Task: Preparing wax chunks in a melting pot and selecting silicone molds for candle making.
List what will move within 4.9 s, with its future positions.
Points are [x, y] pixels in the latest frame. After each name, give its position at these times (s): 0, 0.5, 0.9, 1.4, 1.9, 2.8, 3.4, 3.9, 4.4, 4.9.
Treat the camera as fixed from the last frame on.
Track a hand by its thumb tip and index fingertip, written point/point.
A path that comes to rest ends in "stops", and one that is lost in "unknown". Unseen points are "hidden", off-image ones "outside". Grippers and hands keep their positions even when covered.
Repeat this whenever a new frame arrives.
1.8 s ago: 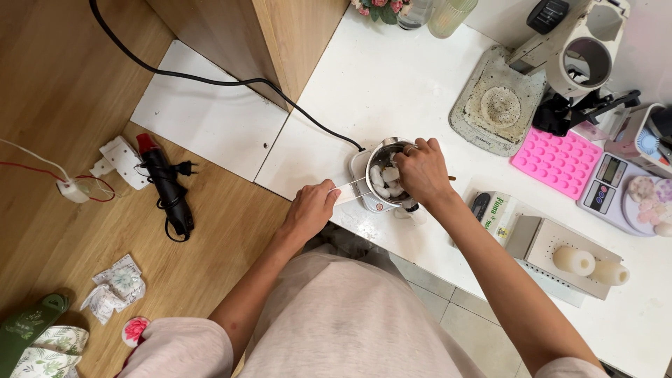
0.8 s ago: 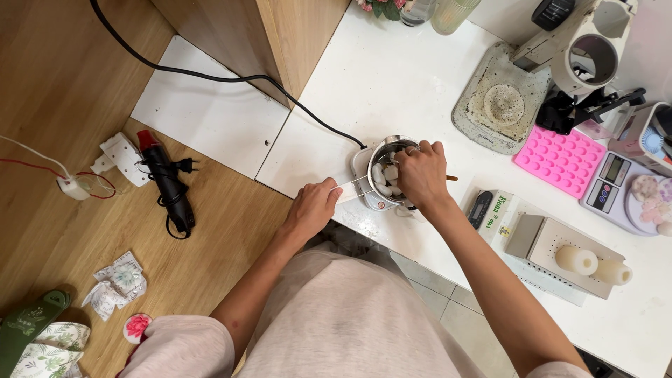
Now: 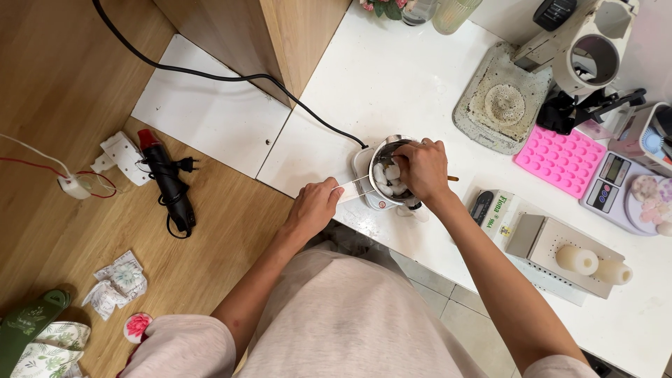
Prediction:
curved metal tweezers: [394, 156] [397, 156] [394, 158] [396, 156] [410, 161] [441, 163] [434, 175] [502, 191] [600, 191] [564, 176]
left hand: [341, 188]/[334, 194] [341, 188]/[333, 196] [342, 188]/[333, 196] [341, 188]/[333, 196] [343, 190]/[336, 194] [336, 170]/[327, 170] [337, 169]/[329, 167] [341, 163]/[333, 161] [351, 162]/[340, 158] [347, 176]/[331, 176]
right hand: [399, 159]/[397, 157] [403, 160]/[402, 157] [404, 164]/[400, 160] [403, 161]/[402, 158] [417, 164]/[415, 161] [442, 168]/[444, 167] [437, 179]/[437, 178] [506, 200]/[507, 194] [609, 194]/[611, 191] [573, 179]/[570, 178]

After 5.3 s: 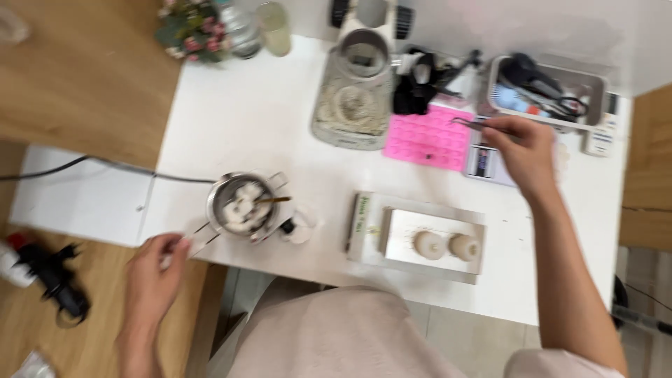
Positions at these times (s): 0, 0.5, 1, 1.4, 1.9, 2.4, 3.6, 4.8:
steel melting pot with white handle: [242, 205] [242, 205] [238, 213] [213, 228] stops
thin gold spoon: [272, 200] [272, 200] [272, 200] [272, 200] [298, 201] [189, 216] [190, 235] [201, 218]
curved metal tweezers: [475, 125] [286, 211] [256, 209] [260, 218] [284, 238] [267, 217] [259, 215] [257, 207]
left hand: [186, 241]/[181, 238] [205, 244]/[193, 233] [207, 247]/[197, 236] [201, 233]/[199, 223] [295, 205]/[295, 198] [180, 206]/[175, 208] [187, 235]/[183, 239] [193, 220]/[191, 224]
right hand: [485, 134]/[484, 129] [290, 217]/[294, 212] [262, 214]/[264, 211] [268, 223]/[271, 222] [284, 242]/[290, 241] [272, 223]/[277, 221] [264, 214]/[264, 213] [265, 214]/[267, 213]

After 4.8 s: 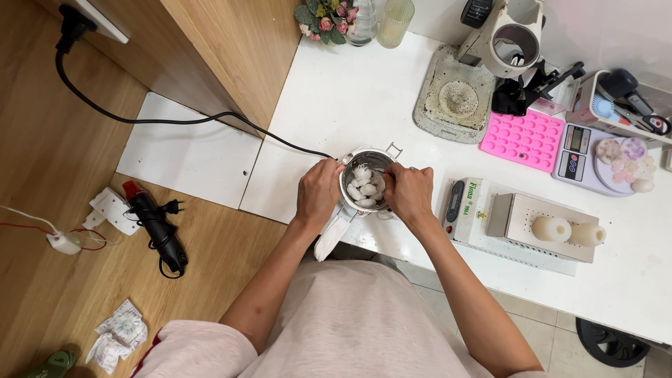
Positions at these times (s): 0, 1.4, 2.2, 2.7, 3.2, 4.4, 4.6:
curved metal tweezers: [381, 171] [388, 162] [385, 164] [385, 165] [385, 166] [389, 164] [394, 161]
left hand: [339, 167]/[336, 171] [344, 175]/[342, 174] [333, 177]/[333, 178] [343, 185]/[342, 183] [349, 187]/[352, 185] [356, 196]/[355, 200] [354, 192]/[354, 194]
right hand: [388, 178]/[388, 178] [395, 166]/[395, 168] [394, 168]/[394, 168] [393, 165]/[392, 167] [393, 166]/[391, 172] [401, 155]/[398, 161] [411, 157]/[410, 161]

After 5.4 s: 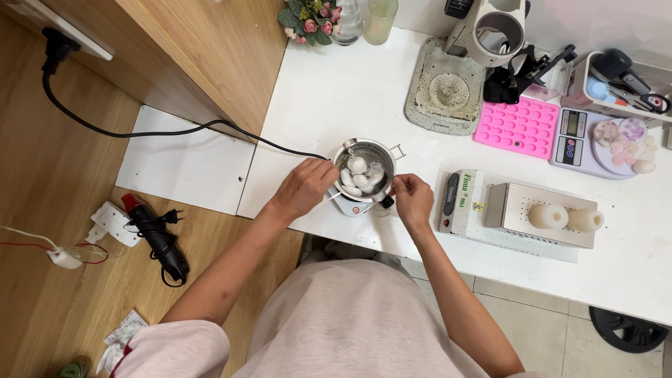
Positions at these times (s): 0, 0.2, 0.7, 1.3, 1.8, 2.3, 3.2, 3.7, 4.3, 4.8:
thin gold spoon: [339, 159] [339, 157] [331, 162] [333, 173] [340, 150] [336, 143] stops
curved metal tweezers: [387, 174] [398, 172] [398, 179] [401, 178] [408, 178] [391, 191] [322, 209] [438, 168] [538, 179] [534, 183]
left hand: [325, 175]/[330, 177] [322, 172]/[326, 172] [312, 163]/[307, 172] [313, 164]/[311, 174] [345, 147]/[336, 131] [370, 188]/[375, 182] [322, 190]/[328, 192] [437, 185]/[441, 184] [525, 184]/[519, 181] [526, 185]/[525, 181]
right hand: [398, 179]/[394, 182] [407, 180]/[404, 181] [408, 184]/[409, 183] [414, 184]/[406, 190] [416, 193]/[409, 192] [396, 198]/[384, 199] [347, 152]/[349, 138] [435, 196]/[429, 191] [547, 253]/[539, 248] [573, 249]/[565, 243]

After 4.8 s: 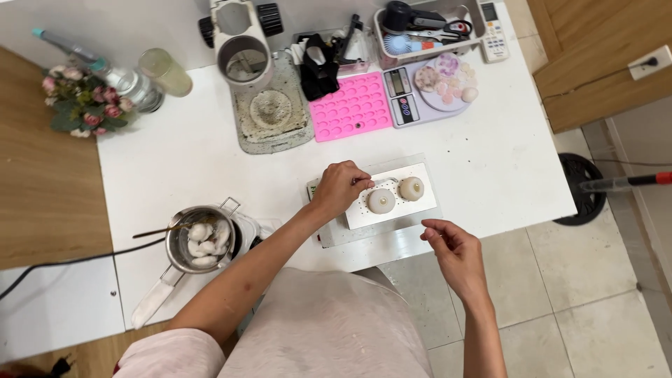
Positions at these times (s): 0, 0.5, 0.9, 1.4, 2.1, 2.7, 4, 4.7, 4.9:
steel melting pot with white handle: [202, 239] [202, 239] [202, 239] [202, 239] [213, 252] stops
thin gold spoon: [158, 231] [158, 231] [158, 231] [158, 231] [218, 234] [194, 264] [201, 261] [221, 239] [208, 249]
curved metal tweezers: [376, 181] [381, 196] stops
left hand: [371, 185]/[370, 180] [248, 227]/[288, 208] [149, 289]/[210, 258] [175, 317]/[154, 300] [180, 310]/[168, 300] stops
right hand: [428, 231]/[424, 225] [309, 237]/[301, 220] [207, 273]/[202, 269] [177, 250]/[166, 233] [236, 207]/[240, 213] [212, 254]/[210, 252] [218, 251]/[219, 249] [234, 213]/[239, 217] [223, 229]/[228, 228]

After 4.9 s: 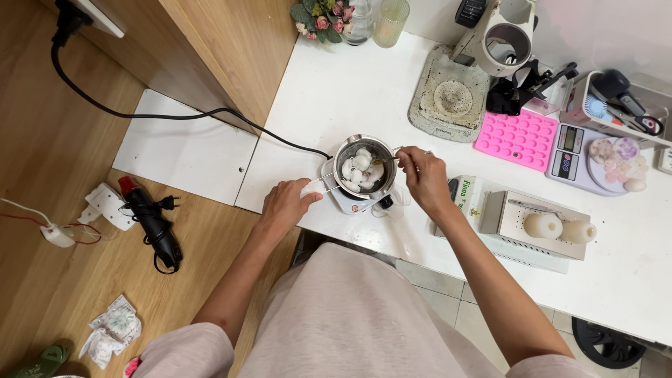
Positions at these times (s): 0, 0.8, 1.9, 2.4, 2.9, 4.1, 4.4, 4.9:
thin gold spoon: [388, 160] [378, 164] [374, 162] [369, 165] [385, 166] [367, 176] [371, 179] [374, 182]
right hand: [401, 153]/[399, 155] [382, 161]/[383, 162] [375, 154]/[380, 157] [370, 162]/[373, 165] [396, 149]/[391, 158] [371, 173]/[374, 173] [375, 177]/[379, 179] [380, 181]/[382, 179]

